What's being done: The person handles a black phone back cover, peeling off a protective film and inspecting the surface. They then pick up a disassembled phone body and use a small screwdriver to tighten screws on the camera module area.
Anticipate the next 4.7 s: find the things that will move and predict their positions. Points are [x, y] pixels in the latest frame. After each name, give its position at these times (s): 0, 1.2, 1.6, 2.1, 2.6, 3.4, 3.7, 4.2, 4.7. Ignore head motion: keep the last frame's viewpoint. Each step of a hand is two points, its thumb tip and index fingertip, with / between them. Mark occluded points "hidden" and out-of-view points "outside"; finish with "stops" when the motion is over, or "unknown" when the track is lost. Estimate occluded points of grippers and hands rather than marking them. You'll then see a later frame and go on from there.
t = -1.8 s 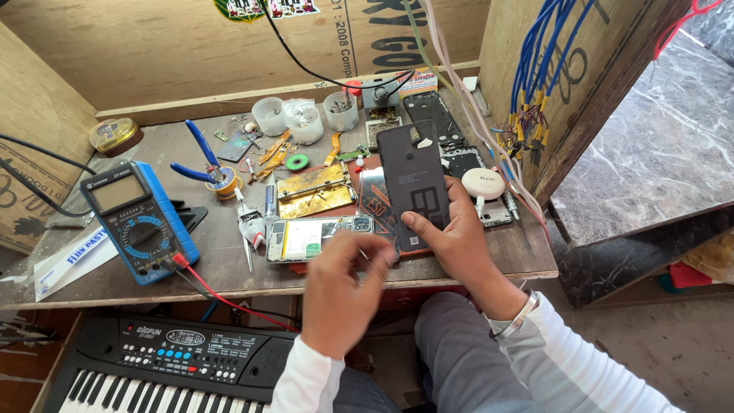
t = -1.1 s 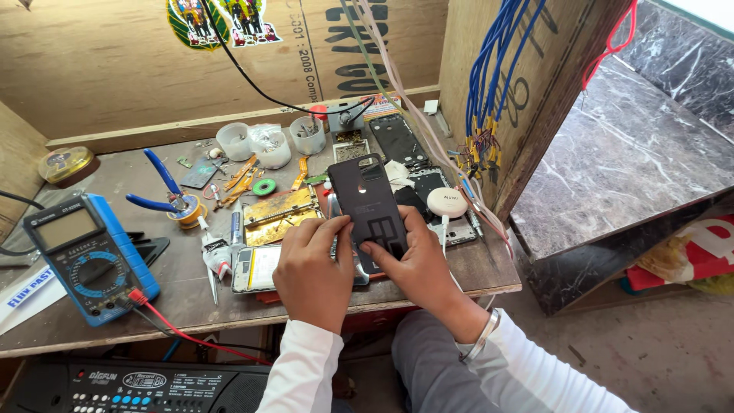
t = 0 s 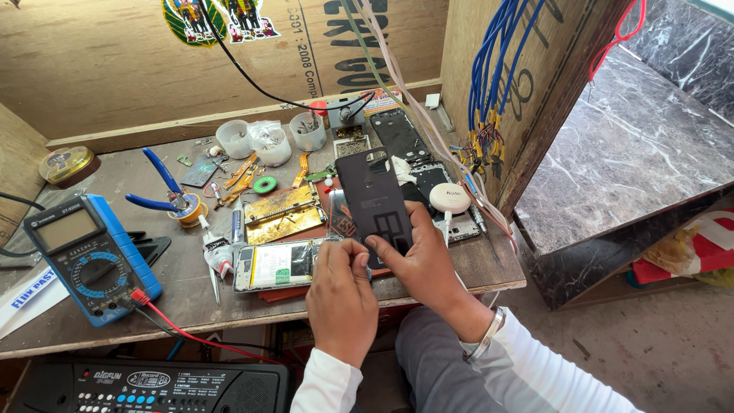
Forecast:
black phone back cover: [375, 208] [376, 207] [377, 210] [375, 211] [371, 214] [363, 219] [365, 218] [371, 214] [381, 208]
left hand: [362, 251]/[357, 255] [383, 323]/[374, 334] [370, 301]/[355, 284] [358, 236]/[346, 226] [349, 233]/[343, 233] [349, 240]/[338, 251] [351, 241]/[340, 248] [360, 255]/[350, 259] [377, 293]/[369, 299]

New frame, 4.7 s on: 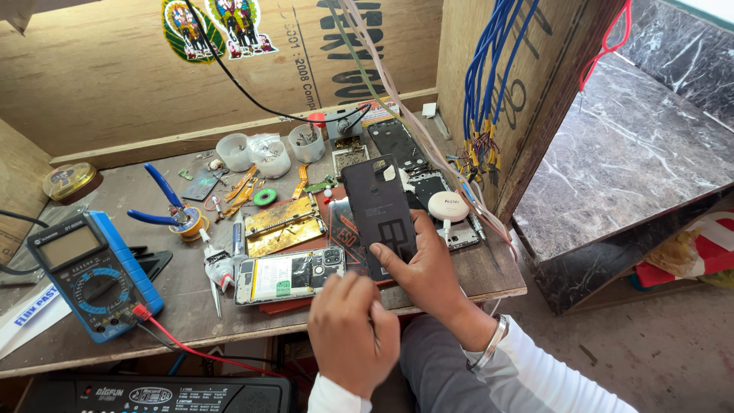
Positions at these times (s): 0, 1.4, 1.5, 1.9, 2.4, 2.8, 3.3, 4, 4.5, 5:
black phone back cover: [381, 218] [373, 224] [372, 226] [366, 228] [365, 229] [365, 229] [369, 226] [365, 229] [376, 222] [376, 221]
left hand: [378, 303]/[370, 309] [353, 243]/[348, 243] [351, 245]/[345, 247] [349, 245]/[341, 252] [350, 247]/[341, 254] [350, 249]/[339, 256] [352, 240]/[341, 252] [350, 247]/[340, 251] [368, 266]/[353, 272] [411, 322]/[389, 332]
right hand: [375, 248]/[391, 219] [371, 254]/[387, 227] [370, 257]/[386, 229] [369, 261]/[381, 232] [370, 264]/[381, 235] [369, 264]/[380, 235] [369, 257]/[384, 228] [369, 261]/[381, 231] [373, 251]/[390, 222] [374, 252]/[390, 223]

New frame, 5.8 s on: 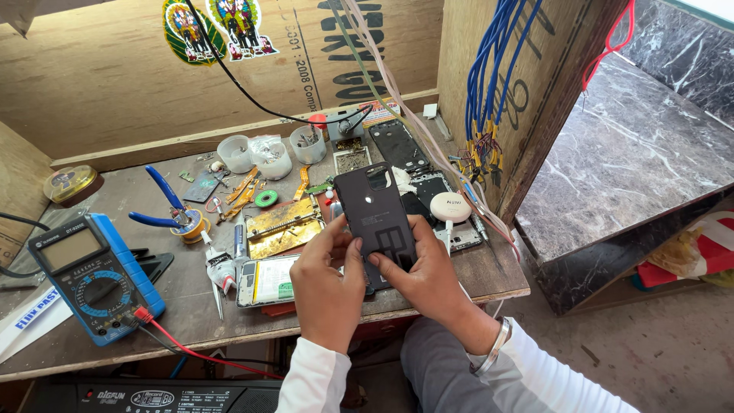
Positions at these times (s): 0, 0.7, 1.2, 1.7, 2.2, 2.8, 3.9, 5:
black phone back cover: [377, 225] [370, 229] [370, 229] [367, 233] [365, 236] [364, 236] [362, 238] [356, 245]
left hand: [356, 243]/[346, 215] [343, 231]/[342, 237] [345, 237]/[341, 238] [339, 231]/[338, 240] [335, 234]/[330, 241] [333, 237]/[328, 239] [336, 238]/[325, 224] [324, 238]/[322, 255]
right hand: [374, 258]/[388, 226] [372, 267]/[381, 235] [372, 264]/[382, 234] [372, 270]/[379, 239] [368, 275]/[375, 244] [369, 275]/[374, 240] [368, 276]/[372, 228] [364, 284]/[368, 232]

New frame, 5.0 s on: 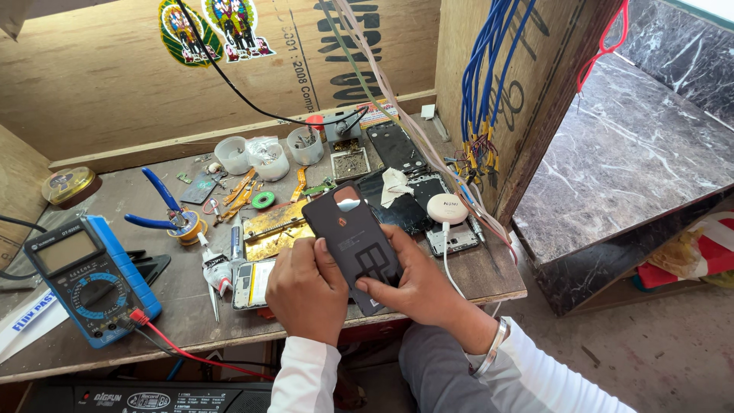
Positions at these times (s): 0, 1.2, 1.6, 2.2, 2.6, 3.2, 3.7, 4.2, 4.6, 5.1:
left hand: [320, 240]/[318, 257] [336, 242]/[316, 248] [314, 230]/[312, 252] [320, 228]/[308, 252] [266, 210]/[261, 233] [340, 239]/[315, 227] [332, 237]/[323, 245] [288, 229]/[284, 242] [356, 276]/[335, 263] [328, 235]/[320, 242]
right hand: [361, 286]/[365, 234] [360, 286]/[363, 238] [360, 287]/[362, 237] [360, 281]/[364, 235] [364, 275]/[371, 229] [367, 270]/[376, 223] [362, 275]/[372, 227] [365, 270]/[375, 224] [366, 269]/[376, 223] [363, 277]/[371, 231]

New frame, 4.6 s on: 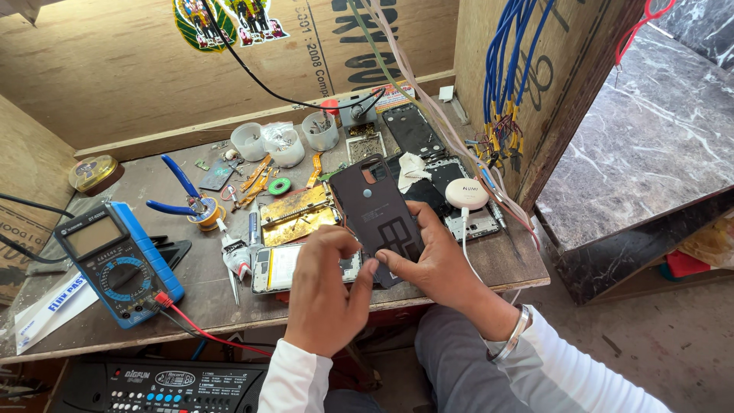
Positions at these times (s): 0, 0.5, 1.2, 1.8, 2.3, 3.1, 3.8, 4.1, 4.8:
left hand: [373, 261]/[352, 249] [344, 221]/[336, 228] [336, 224]/[329, 230] [342, 221]/[333, 232] [354, 246]/[338, 258] [372, 250]/[364, 252] [373, 250]/[365, 251] [369, 242]/[366, 252] [365, 242]/[361, 254]
right hand: [383, 255]/[392, 209] [380, 262]/[388, 217] [381, 259]/[388, 214] [379, 265]/[387, 219] [384, 252]/[393, 208] [391, 242]/[397, 206] stops

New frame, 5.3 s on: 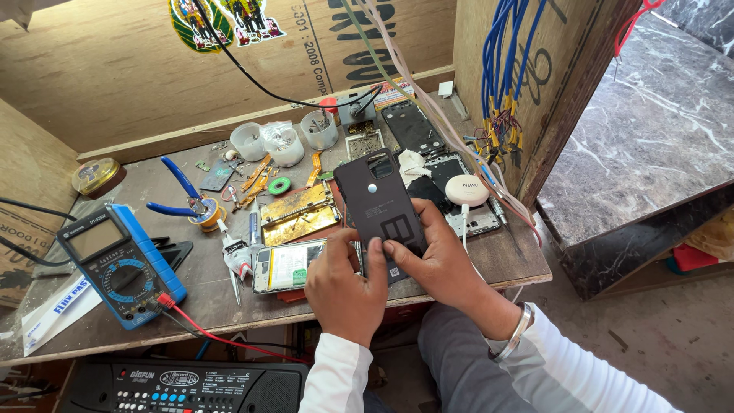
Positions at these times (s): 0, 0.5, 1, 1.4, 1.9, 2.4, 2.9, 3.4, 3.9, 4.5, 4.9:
black phone back cover: [381, 216] [391, 208] [388, 210] [386, 212] [382, 214] [390, 210] [383, 215] [377, 221] [379, 229] [401, 226] [382, 218]
left hand: [372, 242]/[357, 243] [382, 268]/[367, 272] [380, 268]/[376, 275] [385, 275]/[375, 278] [378, 268]/[369, 282] [376, 277]/[353, 267] [373, 250]/[348, 225] [349, 215]/[335, 199] [337, 214]/[341, 231] [357, 228]/[338, 213] [353, 224]/[321, 187]
right hand: [390, 245]/[395, 209] [397, 234]/[408, 199] [393, 239]/[404, 202] [392, 241]/[402, 204] [388, 243]/[399, 205] [393, 235]/[404, 199] [393, 240]/[397, 207] [390, 248]/[394, 212] [394, 258]/[396, 224] [410, 249]/[415, 215] [398, 242]/[403, 209]

